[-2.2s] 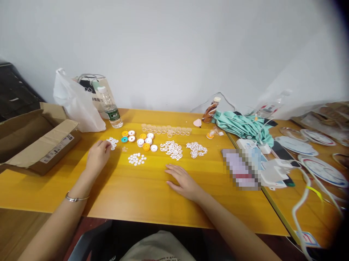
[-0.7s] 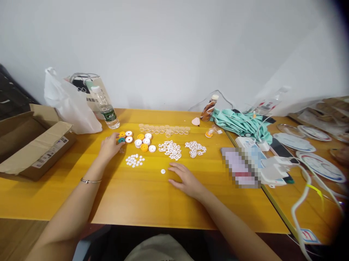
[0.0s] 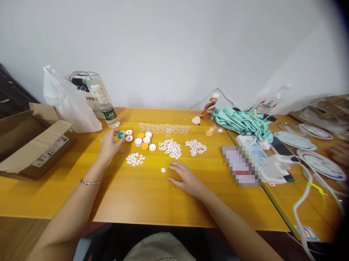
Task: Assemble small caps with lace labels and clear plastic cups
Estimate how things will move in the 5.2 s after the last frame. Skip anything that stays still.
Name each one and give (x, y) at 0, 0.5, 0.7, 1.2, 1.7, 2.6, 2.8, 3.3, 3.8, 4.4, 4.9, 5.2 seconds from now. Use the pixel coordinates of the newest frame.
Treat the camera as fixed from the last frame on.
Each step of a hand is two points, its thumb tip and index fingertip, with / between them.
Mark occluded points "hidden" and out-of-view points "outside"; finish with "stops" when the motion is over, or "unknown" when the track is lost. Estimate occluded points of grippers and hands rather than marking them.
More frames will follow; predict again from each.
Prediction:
teal round cap: (121, 135) (163, 169) (163, 169) (163, 169) (163, 169) (164, 169) (164, 170) (162, 168) (163, 169) (164, 169) (164, 167) (164, 165)
left hand: (127, 138)/(123, 133) (166, 175)/(168, 167) (166, 175)/(167, 168) (165, 174)/(166, 164) (146, 155)/(147, 150) (124, 150)/(124, 151) (123, 150)/(123, 152) (159, 169)/(160, 168) (160, 169)/(161, 169) (159, 172)/(162, 171) (158, 171)/(162, 169) (160, 167)/(164, 164)
right hand: (171, 179)/(168, 169) (170, 178)/(167, 168) (171, 179)/(167, 168) (166, 173)/(163, 165) (166, 173)/(163, 167) (166, 173)/(163, 167) (166, 173)/(163, 167) (163, 173)/(161, 166) (162, 173)/(161, 166) (164, 173)/(160, 164) (165, 170)/(162, 164) (166, 167)/(163, 163)

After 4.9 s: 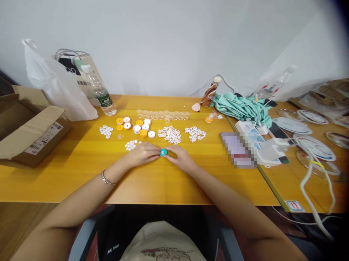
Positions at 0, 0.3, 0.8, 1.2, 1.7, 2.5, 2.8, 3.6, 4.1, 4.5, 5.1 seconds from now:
left hand: (158, 156)/(162, 154) (160, 152)/(164, 150) (160, 152)/(163, 149) (160, 151)/(163, 149) (160, 151)/(163, 149) (159, 151)/(163, 149) (159, 152)/(163, 149) (158, 151)/(163, 148) (157, 153)/(163, 149) (160, 156)/(165, 152) (137, 142)/(137, 143)

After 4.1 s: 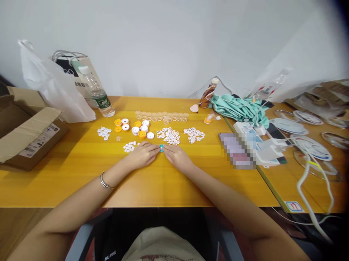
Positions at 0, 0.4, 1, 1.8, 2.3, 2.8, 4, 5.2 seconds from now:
left hand: (156, 154)/(162, 151) (159, 157)/(164, 153) (135, 143)/(135, 144) (137, 144)/(136, 144) (158, 150)/(158, 150) (158, 149)/(159, 149) (157, 157)/(159, 153) (144, 146)/(147, 146)

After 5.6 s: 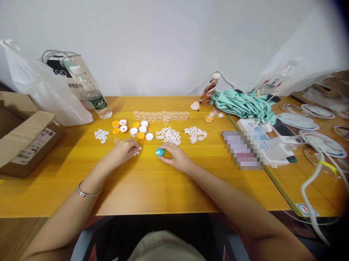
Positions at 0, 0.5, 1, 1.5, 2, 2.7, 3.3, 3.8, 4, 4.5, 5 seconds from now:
small white gear: hidden (140, 149) (148, 150) (157, 153) (161, 152) (161, 153) stops
left hand: (137, 148)/(139, 150) (137, 152)/(139, 153) (141, 153)/(141, 156) (154, 155)/(156, 155) (159, 156)/(159, 148) (160, 156)/(161, 150) stops
right hand: (160, 156)/(158, 151) (161, 155)/(159, 149) (162, 155)/(159, 148) (160, 157)/(157, 153) (166, 151)/(161, 151) (165, 153)/(163, 154) (165, 153)/(163, 154) (167, 154)/(162, 154) (167, 155)/(162, 154) (165, 156)/(163, 157) (164, 156)/(164, 158)

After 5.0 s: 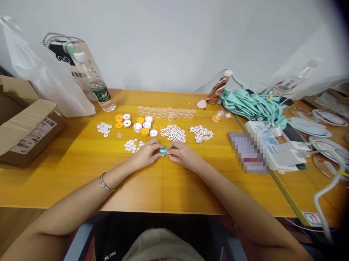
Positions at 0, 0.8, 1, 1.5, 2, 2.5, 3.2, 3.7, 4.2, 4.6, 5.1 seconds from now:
teal round cap: (164, 151) (163, 151) (163, 148) (166, 138) (165, 119) (165, 117) (167, 117) (165, 120) (166, 122) (167, 125) (167, 126)
white round cap: (137, 126) (137, 126) (137, 126) (137, 126) (137, 126) (137, 126) (137, 126) (138, 126) (149, 114) (155, 114) (158, 120)
small white gear: (161, 151) (161, 151) (161, 149) (162, 138) (163, 119) (162, 117) (163, 118) (161, 121) (162, 124) (162, 125) (163, 127)
small white gear: (165, 153) (165, 151) (166, 148) (167, 137) (169, 118) (167, 116) (170, 115) (169, 118) (170, 120) (171, 124) (171, 125)
left hand: (163, 154)/(166, 148) (164, 154)/(166, 148) (164, 154)/(166, 146) (164, 141)/(169, 131) (162, 118)/(164, 113) (162, 117)/(160, 109) (140, 122)/(138, 122) (139, 126)/(137, 128) (145, 113)/(156, 105) (150, 117)/(160, 103) (153, 125)/(163, 112)
right hand: (168, 154)/(168, 157) (166, 155)/(165, 146) (166, 153)/(167, 145) (169, 136)/(171, 129) (164, 125)/(168, 113) (162, 127)/(164, 109) (164, 126)/(166, 111) (164, 130)/(163, 111) (164, 132)/(165, 116) (163, 138)/(168, 120) (161, 139)/(171, 124)

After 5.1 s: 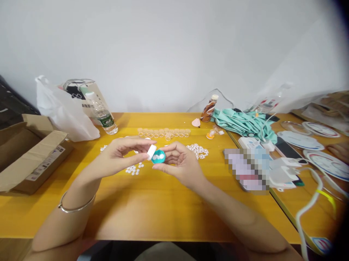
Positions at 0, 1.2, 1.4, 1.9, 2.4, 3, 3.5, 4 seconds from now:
white round cap: (152, 152) (154, 158) (153, 158) (153, 157) (153, 154) (153, 159) (153, 158) (155, 155)
left hand: (147, 156)/(156, 144) (148, 164)/(160, 151) (149, 164)/(159, 151) (151, 164)/(158, 151) (150, 162)/(157, 151) (148, 164)/(162, 152) (149, 164)/(161, 150) (147, 158)/(160, 150)
right hand: (153, 169)/(162, 154) (151, 170)/(160, 156) (151, 169)/(159, 156) (152, 167)/(158, 156) (153, 166)/(158, 152) (152, 168)/(155, 155) stops

